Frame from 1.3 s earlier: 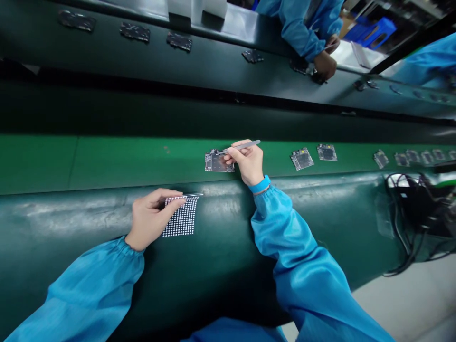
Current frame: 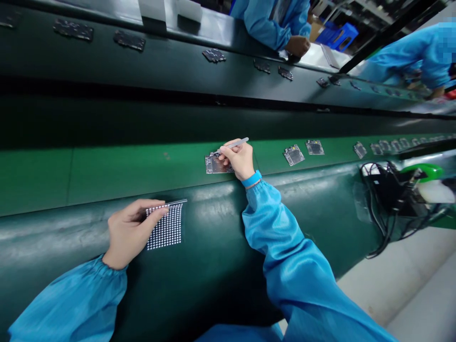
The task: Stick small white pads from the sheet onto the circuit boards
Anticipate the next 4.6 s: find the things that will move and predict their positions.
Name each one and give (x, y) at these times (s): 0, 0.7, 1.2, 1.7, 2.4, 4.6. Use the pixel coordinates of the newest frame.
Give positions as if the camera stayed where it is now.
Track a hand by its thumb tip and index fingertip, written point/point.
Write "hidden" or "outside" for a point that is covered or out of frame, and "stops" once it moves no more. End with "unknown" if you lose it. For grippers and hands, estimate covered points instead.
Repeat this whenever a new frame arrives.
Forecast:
sheet of small white pads: (165, 226) (165, 226) (164, 227) (164, 227) (164, 227) (182, 231)
metal tweezers: (231, 146) (239, 146) (248, 144) (254, 152) (252, 155) (236, 171)
left hand: (165, 207)/(161, 202) (165, 207)/(161, 202) (165, 207)/(160, 201) (164, 209)/(159, 202) (164, 207)/(158, 201) (181, 206)/(174, 207)
right hand: (219, 146)/(225, 147) (226, 148)/(232, 148) (240, 142)/(243, 142) (249, 152)/(243, 146) (245, 155)/(237, 155) (233, 183)/(228, 178)

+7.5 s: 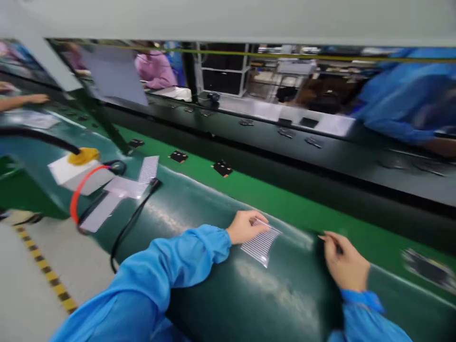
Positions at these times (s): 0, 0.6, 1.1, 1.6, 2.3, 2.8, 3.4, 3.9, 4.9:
sheet of small white pads: (261, 243) (261, 240) (263, 242) (264, 251) (274, 246) (279, 247) (278, 245) (279, 246) (278, 259)
metal tweezers: (335, 243) (338, 243) (341, 243) (306, 244) (310, 245) (313, 246) (309, 243) (312, 245) (310, 254)
left hand: (269, 229)/(267, 224) (272, 228)/(269, 222) (271, 229)/(268, 225) (270, 239)/(269, 235) (247, 204)/(253, 206) (269, 223)/(265, 197) (245, 206)/(259, 212) (250, 214)/(261, 214) (265, 234)/(266, 214)

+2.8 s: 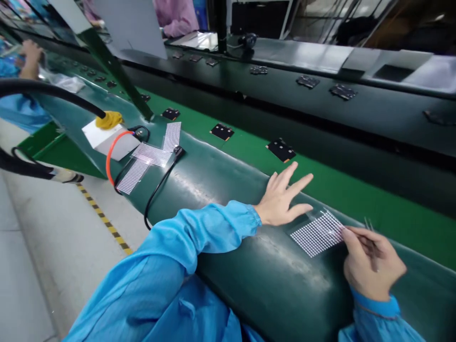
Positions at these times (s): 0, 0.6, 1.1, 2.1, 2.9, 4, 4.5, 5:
sheet of small white pads: (318, 234) (319, 232) (320, 233) (318, 247) (306, 245) (293, 246) (304, 254) hidden
metal tweezers: (372, 242) (369, 238) (371, 240) (365, 250) (356, 254) (329, 244) (336, 251) (385, 254)
left hand: (313, 208)/(313, 177) (282, 185)/(298, 193) (286, 195)/(302, 197) (306, 219)/(309, 197) (309, 228)/(308, 225) (299, 229)/(298, 227) unknown
right hand: (341, 230)/(351, 228) (343, 228)/(352, 225) (340, 229)/(353, 228) (337, 239)/(339, 234) (327, 241)/(331, 238) (316, 240)/(315, 238) (314, 245)/(320, 240) (378, 245)/(358, 232)

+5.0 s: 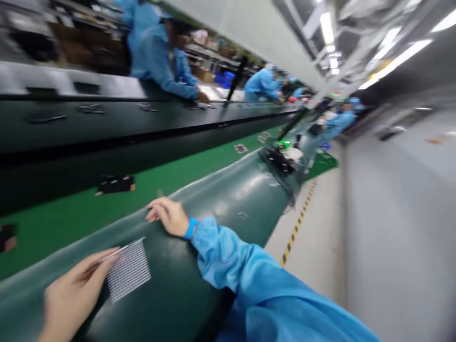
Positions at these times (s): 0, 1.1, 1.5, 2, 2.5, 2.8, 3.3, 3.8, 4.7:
metal tweezers: (164, 204) (60, 202) (57, 203) outside (118, 186) (148, 190) (138, 193) (120, 205) (120, 208)
circuit board with black back: (116, 184) (116, 184) (116, 184) (104, 194) (86, 209) (128, 183) stops
circuit board with black back: (7, 237) (7, 237) (14, 226) outside outside stops
right hand: (154, 206)/(147, 207) (56, 225)/(47, 211) (51, 228)/(48, 212) outside (111, 200)/(105, 190) (134, 191)/(125, 194) (129, 198)/(134, 196) (107, 218)/(113, 212) (100, 225)/(114, 218)

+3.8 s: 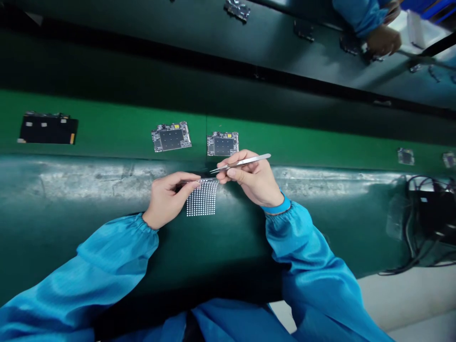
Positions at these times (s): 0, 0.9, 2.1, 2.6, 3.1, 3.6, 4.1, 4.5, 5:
metal tweezers: (240, 163) (236, 165) (268, 127) (274, 128) (279, 133) (284, 133) (290, 137) (296, 138) (235, 165)
right hand: (227, 170)/(228, 164) (217, 172)/(224, 170) (251, 125)/(258, 129) (258, 127)/(264, 130) (263, 132)/(268, 135) (268, 133)/(274, 136) (274, 136)/(279, 138) (275, 138)/(279, 140) (215, 170)/(223, 170)

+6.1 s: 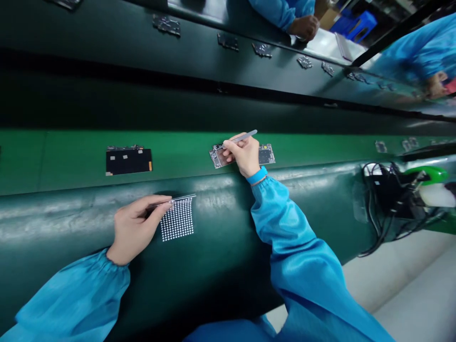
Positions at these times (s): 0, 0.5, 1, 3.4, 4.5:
sheet of small white pads: (177, 219) (177, 219) (177, 220) hidden (184, 204)
metal tweezers: (239, 140) (242, 140) (248, 142) (49, 149) (213, 168)
circuit board with black back: outside outside outside (35, 176) (77, 164)
right hand: (223, 139)/(229, 143) (227, 141)/(232, 143) (232, 142)/(239, 145) (39, 166)/(31, 144) (196, 174)/(196, 169)

